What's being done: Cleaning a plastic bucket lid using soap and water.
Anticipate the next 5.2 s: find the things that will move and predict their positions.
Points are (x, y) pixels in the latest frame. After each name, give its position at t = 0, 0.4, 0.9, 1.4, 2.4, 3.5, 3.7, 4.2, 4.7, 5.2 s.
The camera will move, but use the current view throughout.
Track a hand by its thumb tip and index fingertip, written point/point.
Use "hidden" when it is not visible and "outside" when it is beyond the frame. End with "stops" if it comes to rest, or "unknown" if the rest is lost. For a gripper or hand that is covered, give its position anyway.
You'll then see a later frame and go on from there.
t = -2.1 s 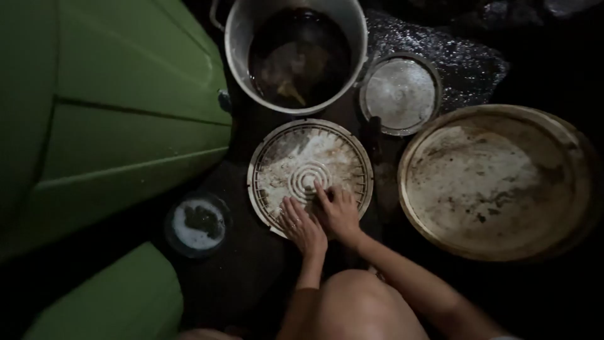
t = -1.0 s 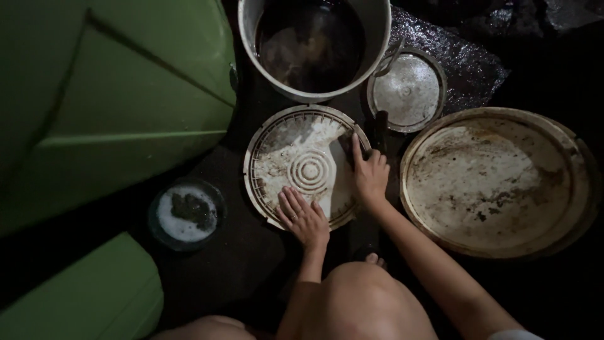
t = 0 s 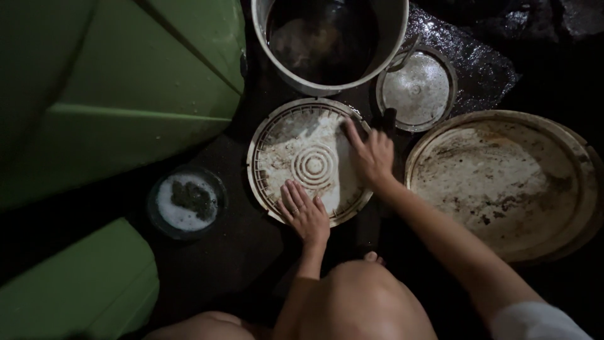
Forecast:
white ribbed plastic bucket lid: (312, 164) (312, 164) (318, 185) (312, 190) (312, 192) (312, 192) (313, 192) (316, 191) (312, 192) (319, 191)
small dark scrub brush: (359, 131) (352, 124) (373, 174) (361, 167) (347, 155) (345, 153) (345, 151) (337, 145) (342, 146) (304, 148)
left hand: (317, 194)/(294, 181) (317, 196)/(296, 181) (295, 198)/(275, 188) (331, 200)/(304, 183) (331, 202)/(305, 184) (332, 203)/(305, 184) (331, 205)/(306, 185) (334, 204)/(308, 184) (330, 206)/(304, 185) (337, 205)/(309, 187)
right hand: (357, 151)/(350, 121) (356, 139)/(345, 114) (373, 191)/(368, 161) (369, 181)/(350, 153) (353, 171)/(334, 144) (352, 167)/(332, 145) (342, 171)/(330, 145) (346, 159)/(323, 136) (339, 166)/(327, 136) (316, 161)/(296, 135)

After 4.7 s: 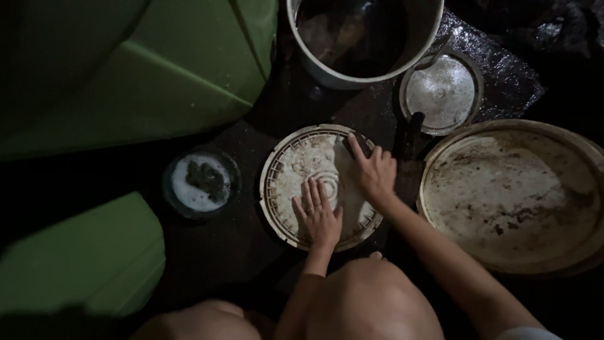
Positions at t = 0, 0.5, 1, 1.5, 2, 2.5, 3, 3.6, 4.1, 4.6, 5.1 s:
white ribbed plastic bucket lid: (324, 188) (330, 188) (328, 192) (333, 187) (331, 184) stops
small dark scrub brush: (361, 146) (323, 143) (336, 142) (310, 149) (321, 138) (305, 151) (304, 152) (318, 139) (323, 135) (305, 152) (294, 154)
left hand: (339, 205)/(318, 179) (346, 205)/(321, 182) (344, 206)/(319, 184) (345, 210)/(324, 186) (324, 209)/(302, 190) (328, 208)/(306, 189) stops
right hand: (354, 166)/(349, 134) (332, 158)/(318, 129) (324, 170)/(323, 131) (318, 161)/(299, 135) (319, 155)/(308, 127) (302, 177)/(290, 143) (316, 166)/(299, 139) (328, 160)/(311, 129) (330, 161)/(306, 132) (318, 162)/(302, 135) (299, 178)/(279, 151)

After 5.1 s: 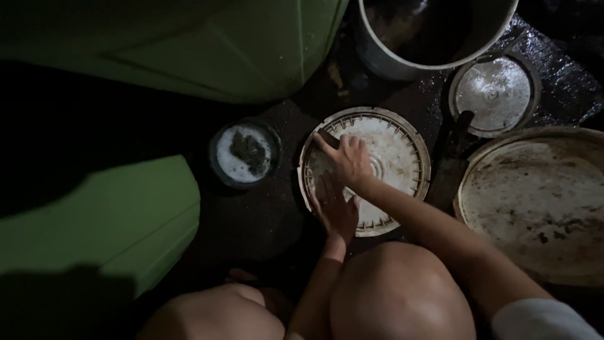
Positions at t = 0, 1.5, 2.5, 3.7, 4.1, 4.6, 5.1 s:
white ribbed plastic bucket lid: (364, 171) (364, 172) (367, 171) (383, 165) (383, 161) stops
small dark scrub brush: (329, 140) (336, 132) (336, 134) (346, 136) (345, 137) (339, 155) (345, 136)
left hand: (357, 196)/(334, 175) (356, 197)/(336, 174) (358, 195)/(334, 173) (317, 184)/(313, 170) (319, 182)/(315, 169) (322, 182)/(320, 172) (322, 178)/(318, 165)
right hand: (330, 166)/(314, 135) (334, 160)/(318, 129) (330, 163)/(327, 128) (350, 155)/(335, 129) (344, 158)/(328, 134) (333, 172)/(327, 143) (343, 159)/(332, 133)

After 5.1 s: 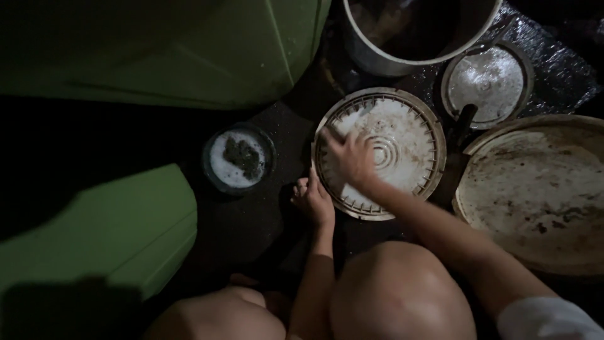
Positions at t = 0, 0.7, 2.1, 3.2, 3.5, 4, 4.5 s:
small dark scrub brush: (336, 135) (334, 144) (327, 145) (341, 121) (334, 133) (326, 165) (330, 138)
left hand: (317, 179)/(313, 165) (315, 179)/(311, 166) (317, 183)/(312, 177) stops
right hand: (337, 157)/(323, 133) (334, 162)/(321, 137) (331, 165)/(312, 145) (341, 148)/(331, 118) (338, 159)/(322, 141) (323, 179)/(316, 160) (345, 154)/(328, 150)

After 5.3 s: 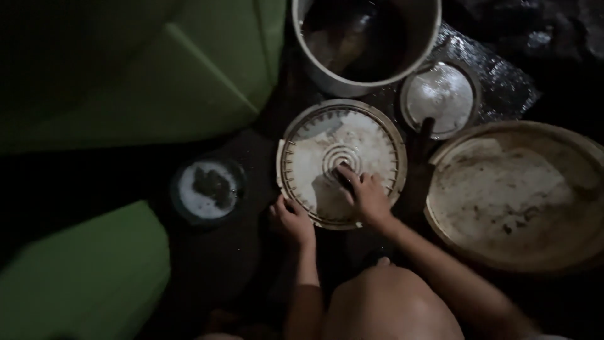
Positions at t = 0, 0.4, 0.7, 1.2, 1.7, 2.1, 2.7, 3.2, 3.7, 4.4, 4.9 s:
white ribbed plastic bucket lid: (342, 164) (347, 166) (349, 167) (337, 164) (335, 143) (333, 146) (332, 145) (332, 148) (350, 177) (344, 182) (340, 185)
small dark scrub brush: (344, 177) (359, 195) (385, 185) (381, 166) (378, 171) (377, 172) (378, 172) (379, 172) (402, 164) (396, 164) (371, 159)
left hand: (289, 198)/(283, 194) (290, 197)/(287, 197) (284, 186)/(278, 185) (286, 159)/(282, 155) (322, 170)/(309, 156) (319, 171)/(307, 157) (319, 171)/(307, 155) (317, 170)/(304, 156) (283, 170)/(285, 164) (277, 170)/(282, 167) (286, 179)/(278, 173)
right hand: (345, 190)/(341, 166) (355, 205)/(364, 182) (379, 194)/(394, 173) (373, 177)/(390, 154) (374, 178)/(391, 156) (374, 180)/(390, 157) (374, 180)/(391, 157) (376, 182)/(391, 159) (395, 175)/(412, 153) (391, 174)/(408, 152) (367, 166)/(377, 145)

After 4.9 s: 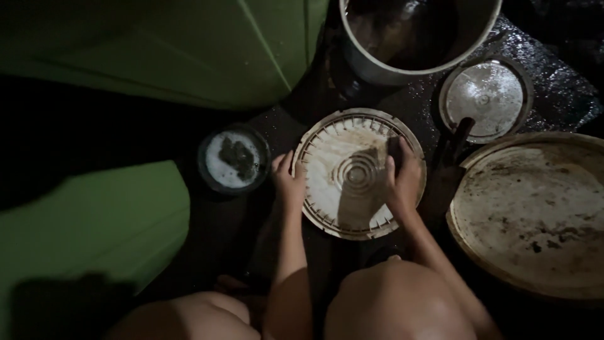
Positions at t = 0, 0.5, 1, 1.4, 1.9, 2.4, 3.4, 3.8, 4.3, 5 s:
white ribbed plastic bucket lid: (358, 174) (370, 172) (370, 170) (372, 167) (372, 174) (376, 188) (378, 187) (377, 183) (377, 185) (378, 172)
small dark scrub brush: (394, 151) (320, 165) (332, 134) (360, 113) (373, 127) (343, 147) (340, 147) (346, 144) (333, 158) (333, 148)
left hand: (302, 160)/(295, 153) (303, 186)/(301, 186) (306, 187)/(305, 186) (305, 166)/(305, 172) (310, 194)/(306, 186) (310, 195)/(305, 184) (312, 193)/(312, 189) (314, 190)/(311, 180) (304, 190)/(307, 192) (318, 185)/(315, 186)
right hand: (389, 157)/(403, 138) (328, 179)/(314, 170) (338, 152)/(320, 131) (354, 137)/(352, 116) (369, 142)/(372, 120) (348, 164)/(333, 144) (343, 169)/(334, 153) (341, 161)/(334, 143) (340, 177)/(333, 163) (338, 161)/(326, 144)

